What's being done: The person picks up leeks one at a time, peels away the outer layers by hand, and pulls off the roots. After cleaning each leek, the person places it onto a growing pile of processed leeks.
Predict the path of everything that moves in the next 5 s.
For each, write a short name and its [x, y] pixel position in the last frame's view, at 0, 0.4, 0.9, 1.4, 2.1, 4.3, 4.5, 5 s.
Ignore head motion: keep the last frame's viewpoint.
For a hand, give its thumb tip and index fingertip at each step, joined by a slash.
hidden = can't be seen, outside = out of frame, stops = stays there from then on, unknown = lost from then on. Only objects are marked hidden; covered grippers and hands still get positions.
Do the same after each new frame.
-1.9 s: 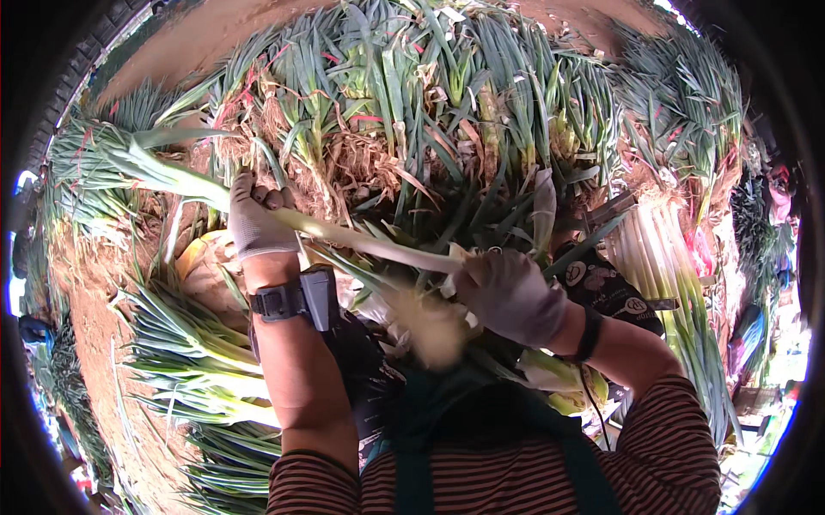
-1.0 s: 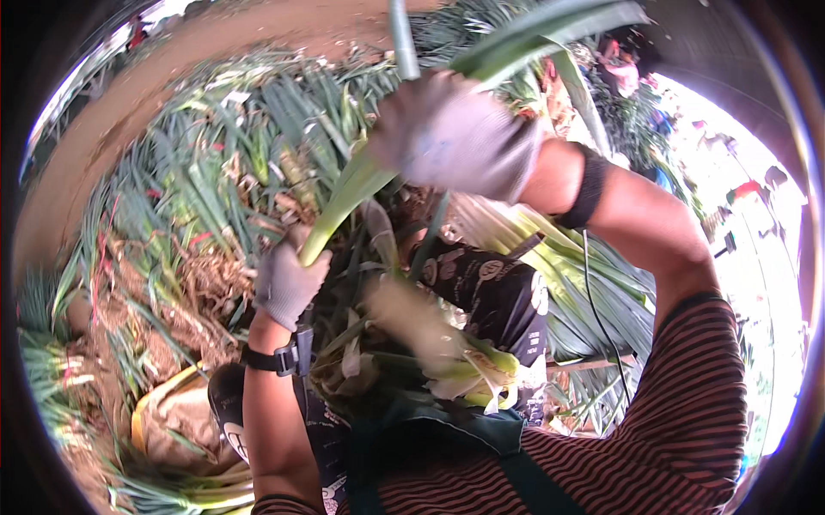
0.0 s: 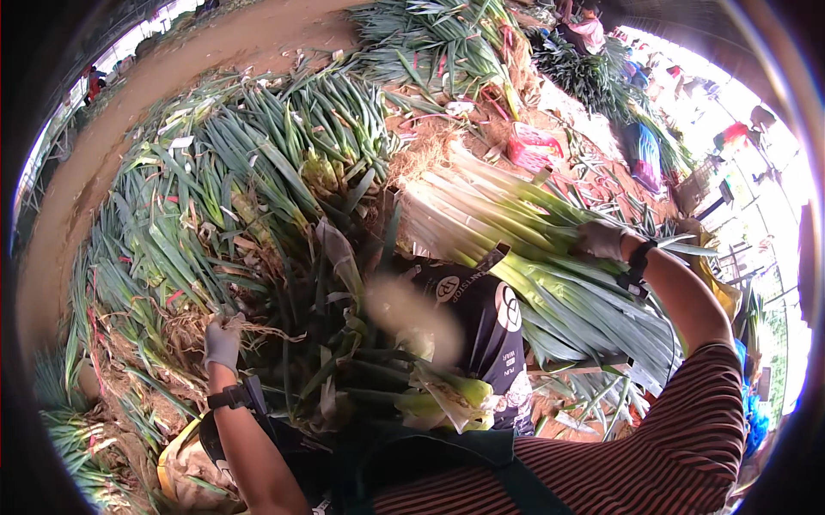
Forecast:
slender leek: [548, 216] [519, 212] hidden hidden hidden hidden hidden hidden
thick leek: [254, 221] [254, 221] [254, 221] [233, 227] [197, 327] [254, 392] [259, 397] [273, 397]
left hand: [234, 318]/[231, 320] [245, 339]/[241, 329] [294, 425]/[272, 401] [270, 441]/[255, 424] [198, 390]/[204, 374] [333, 427]/[331, 413] [338, 423]/[322, 399] [339, 411]/[326, 392]
right hand: [564, 254]/[569, 245] [578, 245]/[579, 224] [315, 290]/[322, 282] [255, 278]/[266, 275] [286, 424]/[275, 394] [222, 398]/[211, 368] [219, 404]/[207, 377] [229, 382]/[219, 376]

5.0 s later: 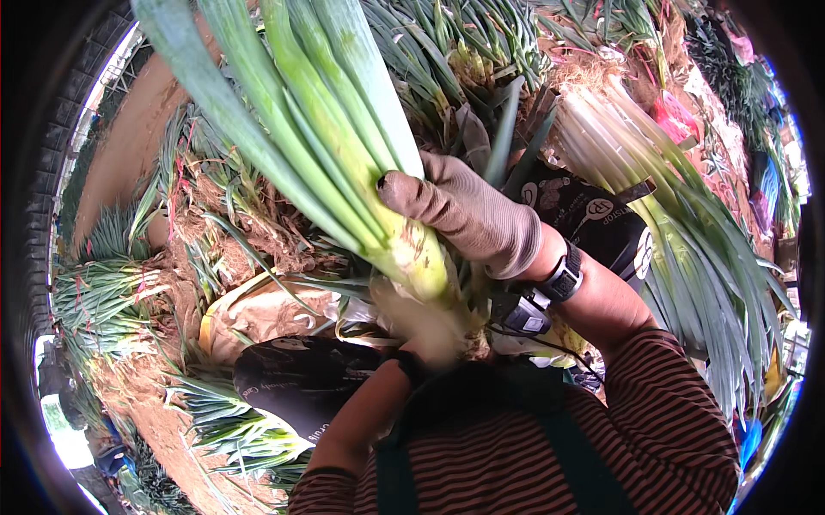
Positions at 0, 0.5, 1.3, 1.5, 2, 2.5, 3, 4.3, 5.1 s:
thick leek: [397, 242] [373, 262] [367, 266] [361, 272] [358, 259] [292, 198] [273, 236] [262, 321] [221, 335]
leek leaf with pale sheath: hidden hidden hidden hidden hidden hidden hidden [544, 234] [589, 202]
left hand: [445, 289]/[440, 265] [318, 256]/[312, 231] [333, 270]/[327, 247] [328, 261]/[322, 242] [355, 278]/[336, 248] [299, 253]/[298, 230] [265, 274]/[290, 240] [204, 321]/[218, 302] [179, 322]/[189, 296]
right hand: [386, 183]/[356, 190] [369, 197]/[353, 225] [394, 229]/[389, 221] [429, 226]/[433, 216] [444, 345]/[433, 316] [414, 320]/[405, 298] [412, 314]/[417, 285] [572, 251]/[561, 215] [347, 311]/[338, 353]

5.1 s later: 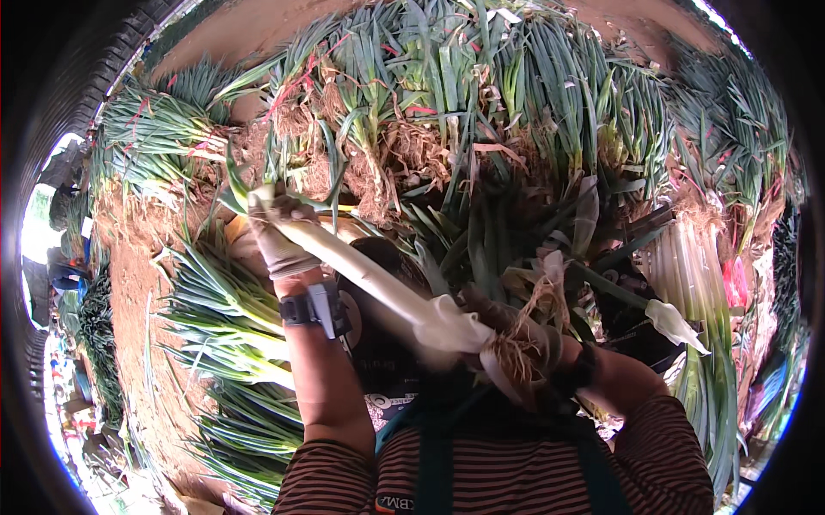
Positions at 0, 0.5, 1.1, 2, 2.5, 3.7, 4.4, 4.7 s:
thick leek: [309, 238] [314, 254] [338, 235] [579, 169] [632, 186] [641, 140] [563, 155] [548, 188]
left hand: [253, 198]/[280, 180] [268, 219]/[288, 211] [271, 210]/[290, 206] [481, 221]/[485, 192] [550, 249]/[538, 230] [492, 225]/[491, 179] [553, 280]/[533, 251] [526, 203]/[529, 177]
right hand: [480, 291]/[428, 322] [617, 359]/[607, 359] [540, 394]/[538, 372] [650, 153]/[607, 136] [675, 146]/[632, 146] [670, 97]/[632, 97] [538, 243]/[564, 188] [529, 267]/[535, 209]

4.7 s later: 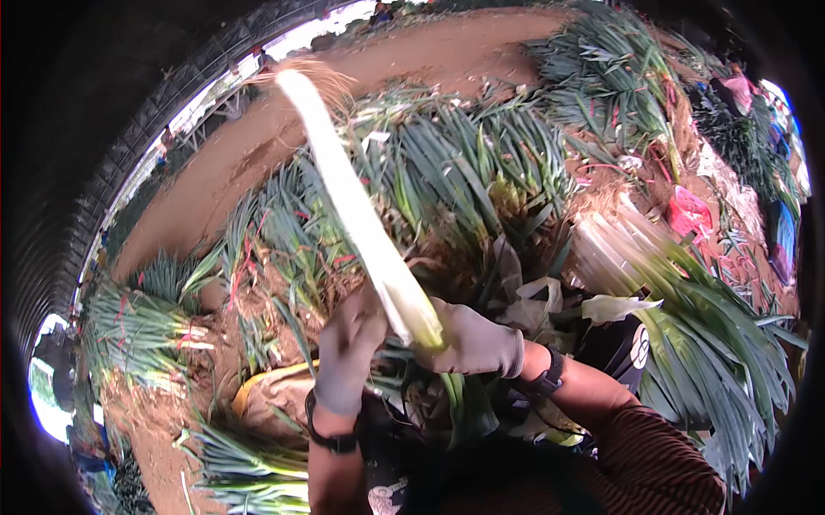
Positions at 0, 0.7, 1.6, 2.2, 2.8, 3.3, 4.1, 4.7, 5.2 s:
thick leek: [406, 299] [363, 315] [445, 337] [367, 301] [384, 310] [459, 344] [458, 361] [479, 376] [510, 376]
long green leaf with white sheath: hidden [415, 375] [266, 375] [327, 341] stops
left hand: [385, 322]/[383, 301] [340, 317]/[341, 304] [189, 318]/[190, 328] [286, 294]/[277, 265] [254, 360]/[252, 350] [326, 361]/[303, 344] [419, 386]/[412, 376] [323, 371]/[327, 363] [347, 343]/[331, 327]
right hand: [424, 357]/[413, 314] [419, 372]/[405, 355] [491, 372]/[509, 343] [428, 335]/[422, 299] [453, 300]/[429, 283] [518, 325]/[510, 311] [501, 341]/[492, 330] [533, 364]/[525, 350] [584, 381]/[574, 355]

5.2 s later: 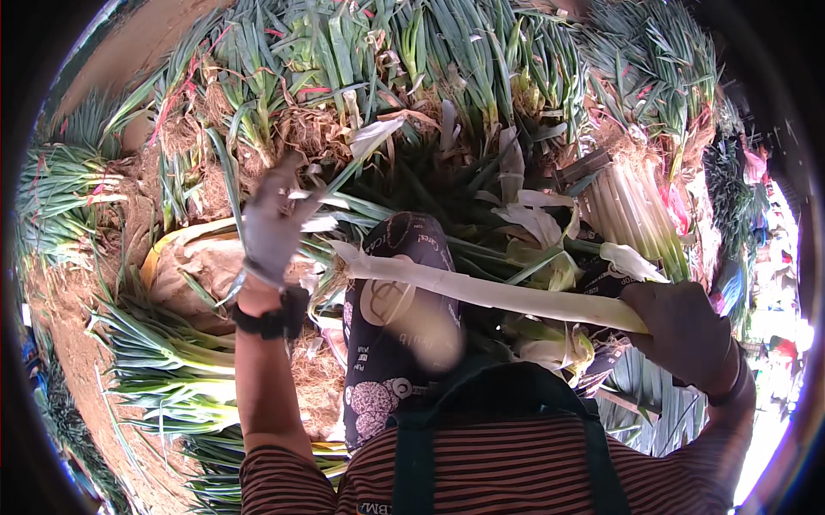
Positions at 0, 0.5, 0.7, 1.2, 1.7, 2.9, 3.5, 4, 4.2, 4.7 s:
thick leek: [548, 304] [561, 312] [561, 312] [598, 121] [199, 222] [239, 342] [245, 340] [252, 370] [265, 385] [281, 398]
left hand: [314, 200]/[294, 171] [413, 295]/[417, 286] [407, 291]/[412, 286] [569, 235]/[593, 119] [66, 184]/[98, 207] [214, 363]/[178, 331] [199, 362]/[197, 342] [224, 382]/[201, 386] [246, 405]/[206, 416] [246, 426]/[254, 418]
right hand: [633, 340]/[637, 310] [642, 340]/[640, 304] [646, 326]/[641, 301] [695, 124]/[662, 62] [542, 210]/[543, 180] [474, 204]/[475, 193] [432, 245]/[426, 222] [464, 244]/[470, 220] [422, 288]/[421, 268] [419, 287]/[416, 271]

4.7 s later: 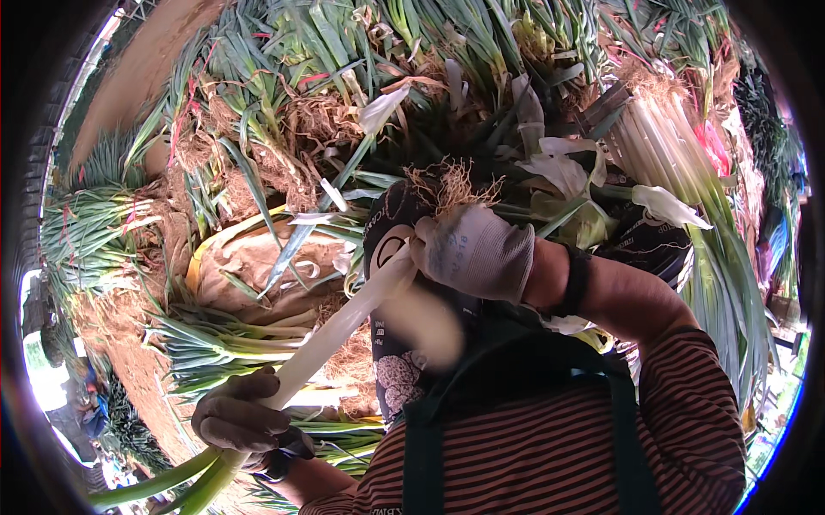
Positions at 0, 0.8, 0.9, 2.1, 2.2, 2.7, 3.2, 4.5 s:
thick leek: [294, 373] [298, 361] [300, 363] [266, 309] [266, 313] [275, 325] [286, 313] [285, 304]
left hand: [262, 401]/[273, 393] [245, 409]/[255, 418] [249, 412]/[253, 419] [226, 338]/[223, 329] [225, 339]/[230, 333] [241, 340]/[240, 336] [244, 331]/[246, 327] [255, 311]/[261, 297]
right hand: [430, 253]/[426, 238] [411, 211]/[413, 184] [419, 202]/[417, 176] [405, 233]/[397, 211] [394, 244]/[380, 221] [366, 263]/[364, 245] [511, 138]/[510, 144] [407, 233]/[397, 217]

